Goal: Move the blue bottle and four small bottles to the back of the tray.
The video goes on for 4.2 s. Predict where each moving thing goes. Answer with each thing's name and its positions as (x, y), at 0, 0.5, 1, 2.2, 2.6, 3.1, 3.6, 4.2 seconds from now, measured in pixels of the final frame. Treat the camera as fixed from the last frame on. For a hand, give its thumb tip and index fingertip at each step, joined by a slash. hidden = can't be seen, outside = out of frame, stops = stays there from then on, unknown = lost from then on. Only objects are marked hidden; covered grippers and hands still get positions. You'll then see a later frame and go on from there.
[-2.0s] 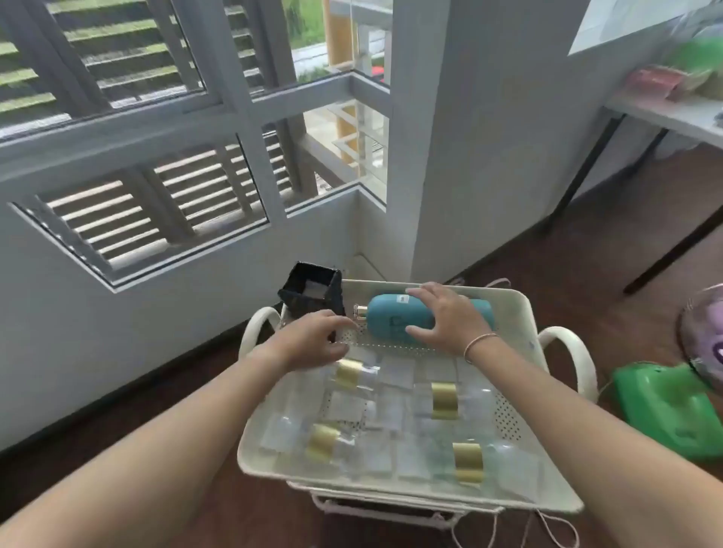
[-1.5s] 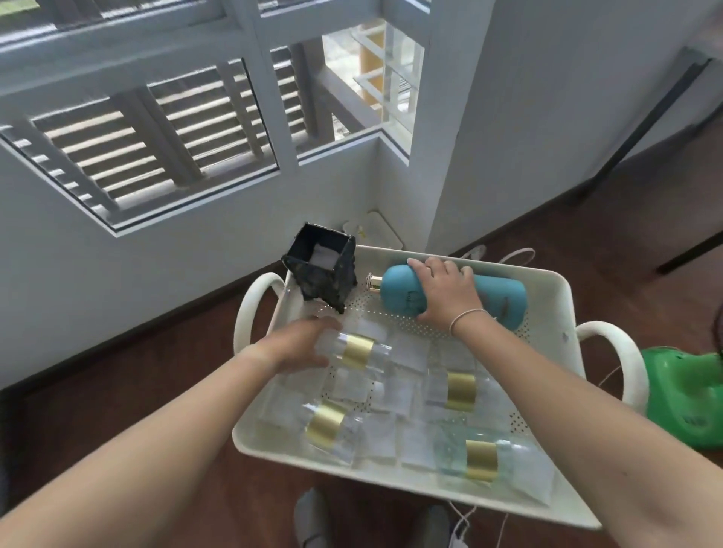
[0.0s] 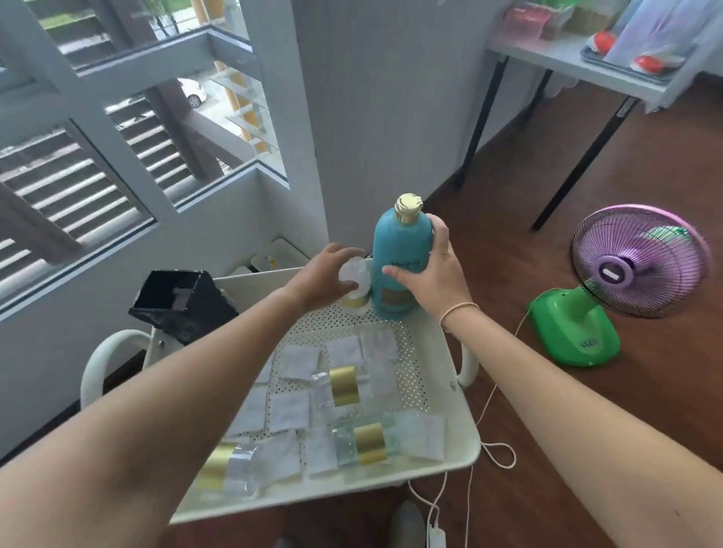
small clear bottle with gold label: (348, 385) (348, 385) (343, 381) (311, 290) stops
small clear bottle with gold label: (221, 468) (221, 468) (219, 467) (270, 295) (282, 292) stops
small greenish bottle with gold label: (374, 442) (374, 442) (374, 442) (374, 442) (374, 442) (374, 442) (359, 429) (236, 321)
left hand: (357, 284)/(363, 249) (303, 340)/(307, 301) (175, 475)/(210, 421) (266, 301)/(277, 263) (277, 299)/(291, 263) (217, 300)/(222, 247) (187, 306)/(192, 257) (188, 309)/(185, 254)
right hand: (384, 268)/(424, 214) (369, 375)/(371, 332) (361, 393)/(354, 354) (320, 286)/(300, 261) (319, 289)/(299, 258) (359, 442)/(345, 398) (369, 450)/(348, 400) (236, 336)/(225, 297)

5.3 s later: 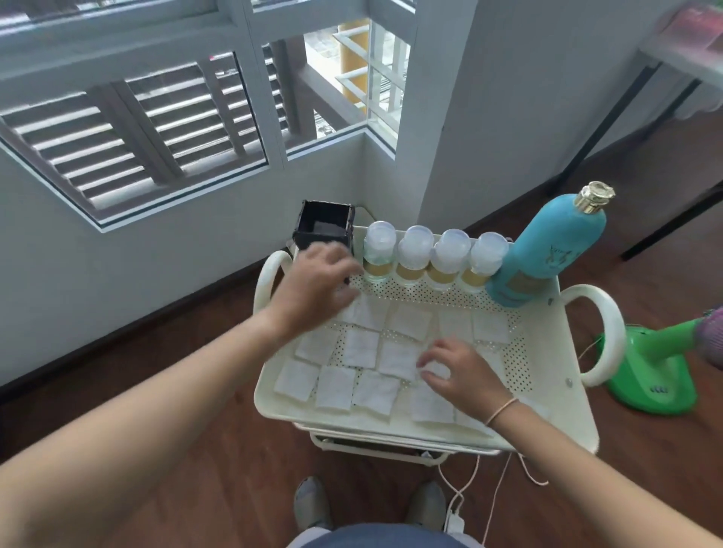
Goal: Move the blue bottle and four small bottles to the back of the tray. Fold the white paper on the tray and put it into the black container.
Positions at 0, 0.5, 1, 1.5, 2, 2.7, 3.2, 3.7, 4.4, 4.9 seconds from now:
white paper square: (376, 392) (381, 396) (361, 351) (362, 347) (364, 347) (330, 215) hidden hidden hidden hidden
white paper square: (432, 403) (430, 407) (442, 364) (442, 360) (441, 361) (413, 310) (407, 305) (318, 210) (324, 228) hidden
left hand: (359, 289)/(362, 271) (377, 390)/(377, 392) (362, 360)/(357, 360) (361, 351)/(355, 352) (365, 346)/(364, 342) (332, 206)/(325, 208) (340, 227)/(336, 221) (307, 245)/(312, 195) stops
right hand: (421, 372)/(419, 368) (428, 396)/(426, 394) (442, 374)/(445, 375) (442, 354)/(443, 352) (442, 362)/(441, 357) (411, 307)/(417, 309) (406, 305)/(412, 306) (313, 194)/(320, 201) (341, 217)/(336, 219) (352, 233)/(347, 236)

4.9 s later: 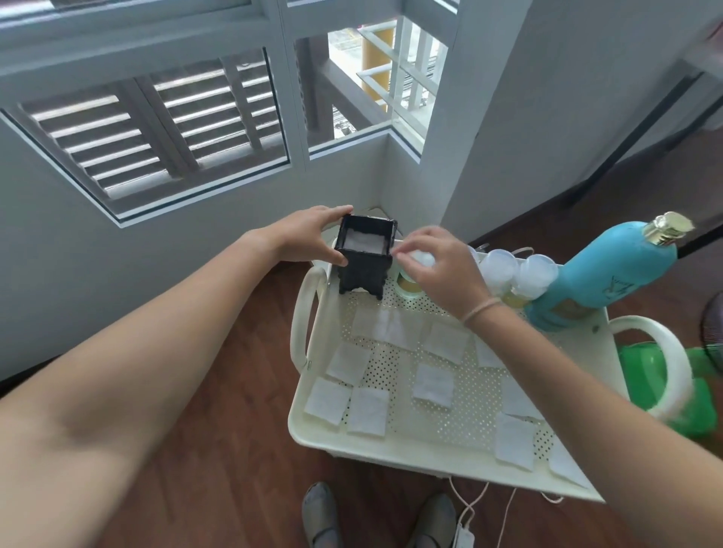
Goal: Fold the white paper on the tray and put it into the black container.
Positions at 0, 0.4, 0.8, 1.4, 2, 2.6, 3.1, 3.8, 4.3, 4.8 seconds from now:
white paper square: (368, 411) (368, 411) (371, 411) (403, 347) (406, 335) (407, 310) (366, 234) hidden hidden hidden
white paper square: (434, 384) (434, 384) (429, 384) (450, 338) (441, 344) (443, 333) (432, 310) (370, 224) (355, 240) hidden
white paper square: (349, 363) (349, 363) (349, 363) (349, 363) (349, 363) (349, 363) (349, 363) (349, 363) (349, 363) (373, 367)
left hand: (346, 261)/(352, 204) (364, 285)/(371, 253) (372, 407)/(370, 402) (405, 346)/(400, 346) (408, 329)/(409, 321) (410, 306)/(403, 305) (374, 231)/(367, 222) (345, 255)/(351, 205) stops
right hand: (399, 253)/(394, 255) (415, 383)/(415, 378) (434, 387)/(437, 386) (452, 341)/(459, 343) (446, 349)/(450, 338) (451, 338)/(454, 337) (439, 317)/(446, 315) (377, 220)/(380, 221) (362, 236)/(360, 236) (337, 404)/(340, 350)

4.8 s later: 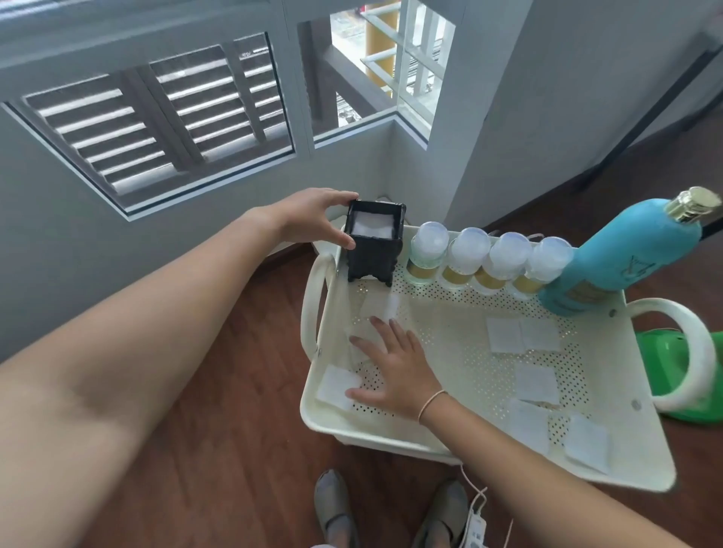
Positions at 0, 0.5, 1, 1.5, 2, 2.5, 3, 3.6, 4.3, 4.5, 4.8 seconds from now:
white paper square: (338, 388) (362, 379) (415, 400) (429, 412) (427, 407) (429, 387) (454, 376) (450, 372) (416, 359) (417, 357) (415, 270)
white paper square: (537, 383) (537, 383) (537, 383) (530, 380) (523, 378) (523, 381) (518, 384) (479, 335) (438, 330) (441, 331) (448, 311)
white paper square: (387, 348) (409, 355) (433, 362) (455, 377) (455, 377) (455, 377) (455, 377) (453, 380) (419, 367) (419, 365) (417, 275)
white paper square: (380, 305) (395, 309) (450, 326) (458, 332) (458, 332) (458, 332) (458, 332) (458, 332) (442, 328) (444, 332) (452, 313)
left hand: (355, 243)/(358, 191) (356, 241)/(359, 191) (354, 244)/(357, 186) (424, 312)/(422, 298) (420, 394)/(412, 399) (425, 379)/(418, 380) (456, 365)/(450, 364) (447, 366)/(436, 365) (410, 355)/(400, 362) (410, 351)/(404, 355) (405, 264)/(399, 264)
right hand: (348, 391)/(350, 338) (365, 382)/(367, 333) (419, 405)/(419, 353) (521, 381)/(517, 361) (535, 382)/(535, 380) (536, 386)/(536, 386) (533, 390)/(532, 387) (495, 337)/(497, 336) (450, 329)/(452, 326) (456, 329)/(457, 329) (460, 310)/(463, 311)

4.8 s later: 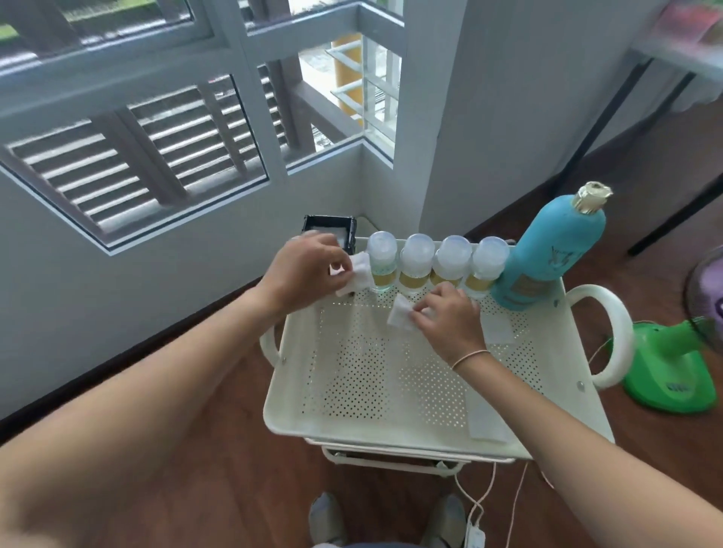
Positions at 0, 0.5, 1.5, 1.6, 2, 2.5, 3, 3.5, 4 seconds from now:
white paper square: (356, 273) (327, 232) hidden hidden hidden hidden hidden hidden hidden
white paper square: (403, 313) (395, 303) (318, 236) (316, 235) (313, 236) (327, 234) stops
white paper square: (357, 278) (327, 235) hidden hidden hidden hidden hidden hidden hidden
white paper square: (403, 313) (394, 303) (317, 235) (315, 235) (312, 236) hidden hidden hidden hidden
white paper square: (486, 418) (486, 418) (486, 418) (486, 418) (486, 418) (486, 418) (486, 418) (479, 410) (418, 383)
white paper square: (537, 429) (537, 429) (537, 429) (537, 429) (537, 429) (537, 429) (537, 429) (518, 418) (478, 395)
left hand: (351, 270)/(347, 271) (327, 229)/(326, 231) (311, 257)/(319, 209) (312, 257)/(319, 209) (313, 256)/(320, 209) (312, 257)/(318, 208) (453, 351)/(460, 331) (453, 406)/(476, 412) (411, 382)/(415, 379)
right hand: (411, 310)/(416, 311) (403, 302)/(407, 302) (319, 226)/(323, 226) (319, 218)/(323, 217) (318, 226)/(311, 228) (389, 235)/(382, 234) (524, 385)/(519, 381) (515, 403)/(500, 396) (484, 390)/(478, 386)

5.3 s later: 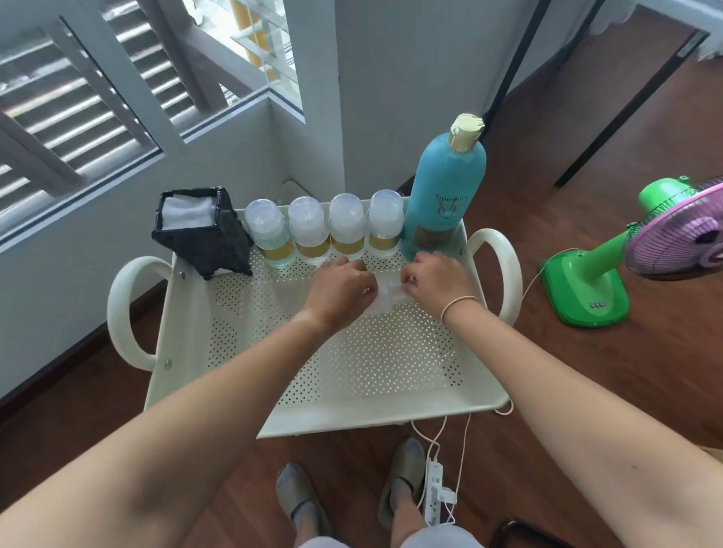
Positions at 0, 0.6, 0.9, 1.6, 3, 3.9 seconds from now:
white paper square: (378, 294) (377, 295) (350, 291) (177, 207) hidden hidden
white paper square: (399, 288) (397, 293) (391, 296) (255, 233) (157, 209) (166, 215)
left hand: (375, 284)/(372, 286) (370, 293)/(364, 297) (346, 281)/(338, 288) (170, 198)/(168, 200) (174, 244)/(179, 189) (174, 241)/(179, 186)
right hand: (406, 278)/(406, 278) (403, 290)/(404, 286) (397, 292)/(399, 293) (262, 225)/(263, 229) (172, 203)/(176, 210) (162, 204)/(168, 207)

